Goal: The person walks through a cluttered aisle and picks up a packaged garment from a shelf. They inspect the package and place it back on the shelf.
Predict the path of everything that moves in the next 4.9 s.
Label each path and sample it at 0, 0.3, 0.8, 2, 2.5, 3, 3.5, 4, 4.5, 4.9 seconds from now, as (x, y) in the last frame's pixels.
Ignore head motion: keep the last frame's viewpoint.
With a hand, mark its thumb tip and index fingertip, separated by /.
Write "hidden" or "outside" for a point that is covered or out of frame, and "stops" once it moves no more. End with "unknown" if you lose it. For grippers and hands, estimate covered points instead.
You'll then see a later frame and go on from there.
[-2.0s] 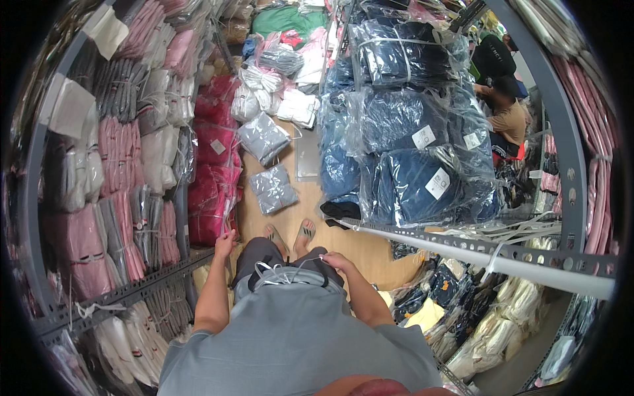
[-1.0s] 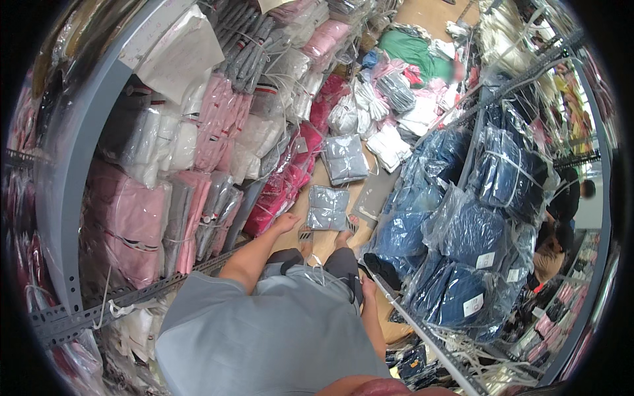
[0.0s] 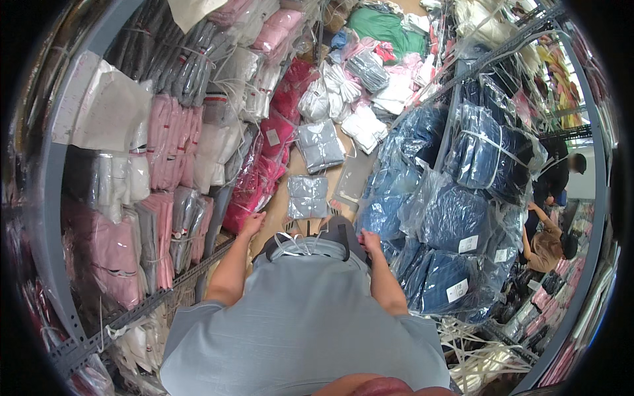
left hand: (265, 212)/(265, 220) (262, 234)/(260, 241) (279, 160)/(277, 167) (322, 123)/(318, 131) (317, 137)/(312, 145) (316, 128)/(311, 137) (316, 100)/(313, 109) (319, 104)/(316, 114) (311, 106)/(311, 114) (327, 82)/(326, 89)
right hand: (362, 229)/(359, 234) (365, 220)/(362, 223) (376, 189)/(375, 191) (400, 183)/(393, 188) (403, 175)/(396, 182) (397, 165)/(392, 173) (415, 128)/(411, 136) (405, 130)/(402, 136) (404, 104)/(404, 112) (407, 109)/(408, 118)

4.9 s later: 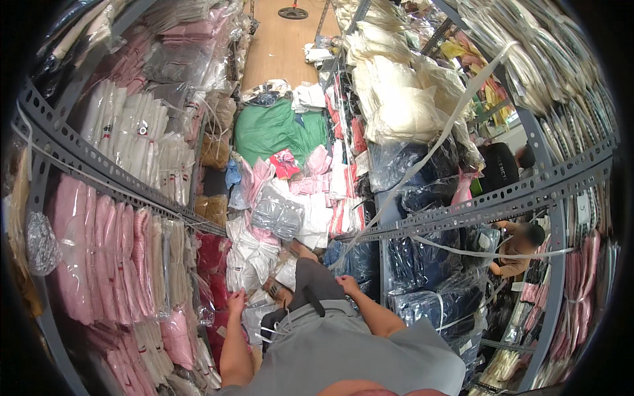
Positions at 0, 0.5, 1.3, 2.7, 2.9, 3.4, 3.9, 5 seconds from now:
left hand: (243, 288)/(246, 292) (252, 309)/(254, 315) (238, 235)/(239, 242) (242, 170)/(241, 179) (242, 133)/(245, 142) (252, 86)/(250, 98) (253, 84)/(256, 94) (246, 92)/(246, 97)
right hand: (334, 276)/(338, 280) (339, 269)/(341, 272) (328, 221)/(329, 226) (326, 137)/(326, 142) (310, 91)/(311, 95) (313, 79)/(314, 83) (318, 73)/(320, 77) (314, 61)/(316, 65)

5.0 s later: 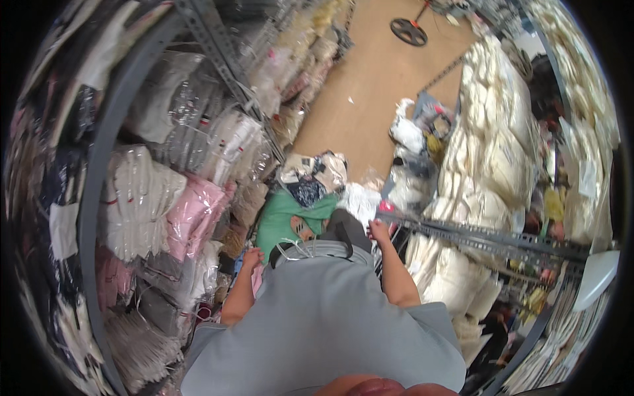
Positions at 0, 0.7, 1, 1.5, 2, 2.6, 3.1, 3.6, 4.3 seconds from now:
left hand: (262, 246)/(263, 247) (273, 218)/(269, 216) (286, 180)/(283, 185) (315, 93)/(314, 102) (319, 124)/(320, 131) (354, 26)/(350, 28) outside outside outside
right hand: (371, 220)/(370, 227) (378, 204)/(377, 210) (391, 158)/(391, 163) (416, 118)/(413, 123) (408, 110)/(408, 117) (379, 44)/(379, 50) outside stops

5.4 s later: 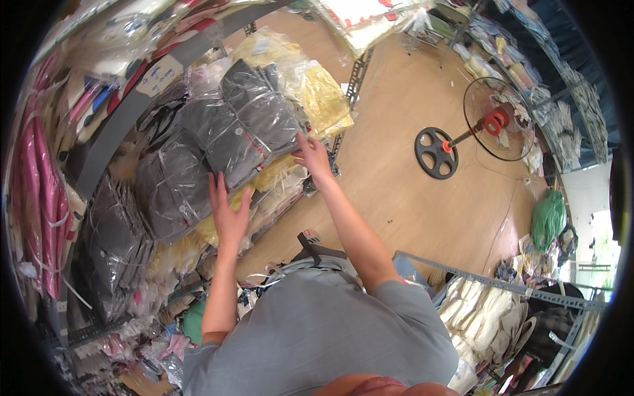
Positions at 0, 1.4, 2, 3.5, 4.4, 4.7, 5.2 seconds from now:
left hand: (246, 192)/(220, 174) (201, 225)/(182, 209) (126, 233)/(109, 233) (108, 217)/(97, 210) (101, 265)/(93, 260) (137, 241)/(126, 230) (184, 208)/(163, 195)
right hand: (300, 135)/(303, 139) (287, 153)/(294, 149) (288, 151)/(298, 148) (268, 210)/(273, 212) (197, 187)/(195, 148) (199, 246)/(194, 234) (291, 237)/(293, 234)

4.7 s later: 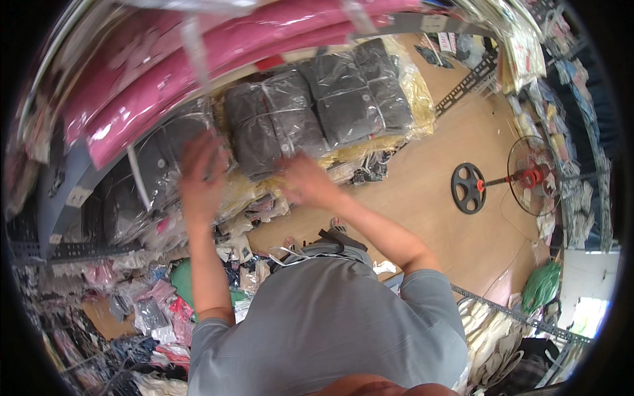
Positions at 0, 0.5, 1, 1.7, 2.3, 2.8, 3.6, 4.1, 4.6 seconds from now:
cream packaged garments with red HAPPY print: (518, 48) (518, 48) (518, 48) (518, 48) (518, 48) (518, 48) (518, 48) (518, 48) (549, 56)
left hand: (222, 154)/(215, 136) (276, 144)/(257, 122) (293, 221)/(292, 233) (281, 244)/(289, 250) (280, 250)/(288, 260) (344, 225)/(340, 229) (347, 244)/(348, 247) (499, 124)/(504, 117) outside
right hand: (283, 187)/(284, 172) (354, 213)/(354, 211) (382, 244)/(381, 249) (391, 254)/(390, 259) (410, 240)/(408, 244) (432, 224)/(432, 228) (436, 211)/(437, 212) (514, 118)/(537, 104) (522, 75)/(537, 51)

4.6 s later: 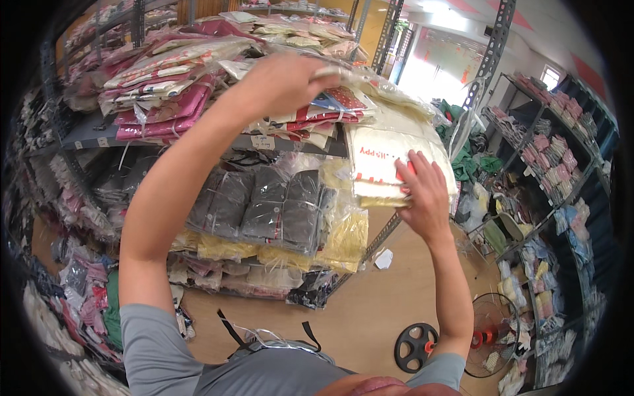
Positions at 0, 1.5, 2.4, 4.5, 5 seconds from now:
cream packaged garments with red HAPPY print: (399, 156) (394, 134) (456, 57) (387, 104) (389, 114)
white polka-dot packaged garment: (295, 75) (294, 84) (279, 69) (282, 87) (266, 83)
left hand: (332, 81)/(319, 78) (329, 122)/(318, 94) (314, 93)/(306, 82) (311, 151)/(297, 96) (375, 169)/(398, 120)
right hand: (398, 196)/(399, 159) (402, 164)/(394, 139) (493, 46)/(498, 37) (364, 150)/(385, 115) (506, 165)/(495, 147)

